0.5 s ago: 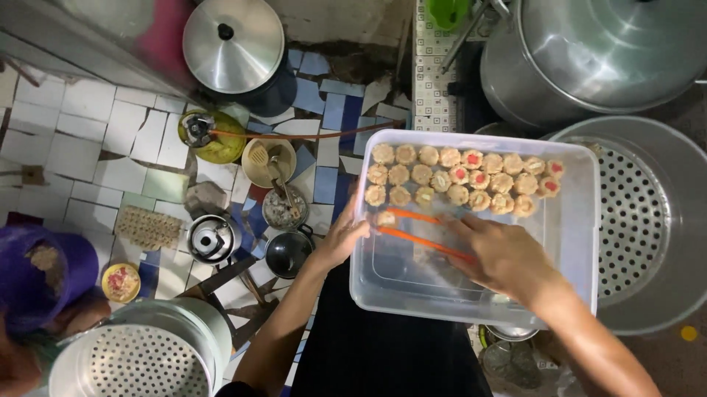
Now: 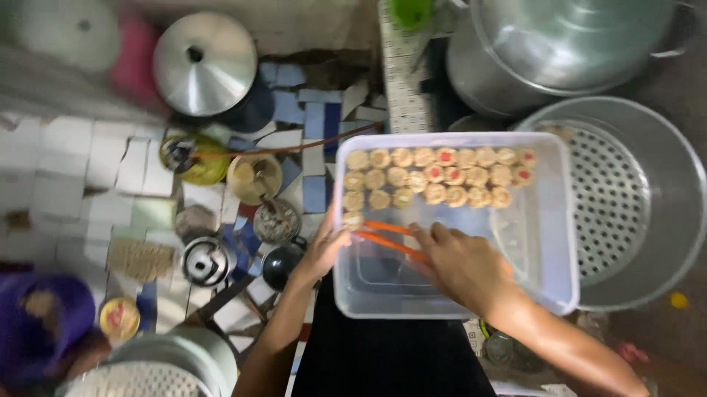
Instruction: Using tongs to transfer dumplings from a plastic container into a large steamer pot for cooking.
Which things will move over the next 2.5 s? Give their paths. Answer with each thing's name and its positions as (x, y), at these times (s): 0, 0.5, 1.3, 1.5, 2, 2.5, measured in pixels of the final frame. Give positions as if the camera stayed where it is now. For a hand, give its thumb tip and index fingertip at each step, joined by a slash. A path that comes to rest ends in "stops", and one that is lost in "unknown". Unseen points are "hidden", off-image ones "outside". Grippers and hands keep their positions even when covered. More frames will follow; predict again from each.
clear plastic container: (455, 225) (438, 232) (441, 232) (441, 230) (456, 225) (454, 225)
orange tongs: (402, 240) (649, 167) (597, 210) (624, 207) (449, 233) (434, 246)
plain tan dumpling: hidden hidden (577, 167) (609, 153) (402, 218) (378, 224)
right hand: (420, 265)/(419, 232) (634, 198)/(677, 188) (594, 196)/(584, 211) (631, 196)/(607, 197) (466, 260)/(457, 225) (446, 272)/(448, 239)

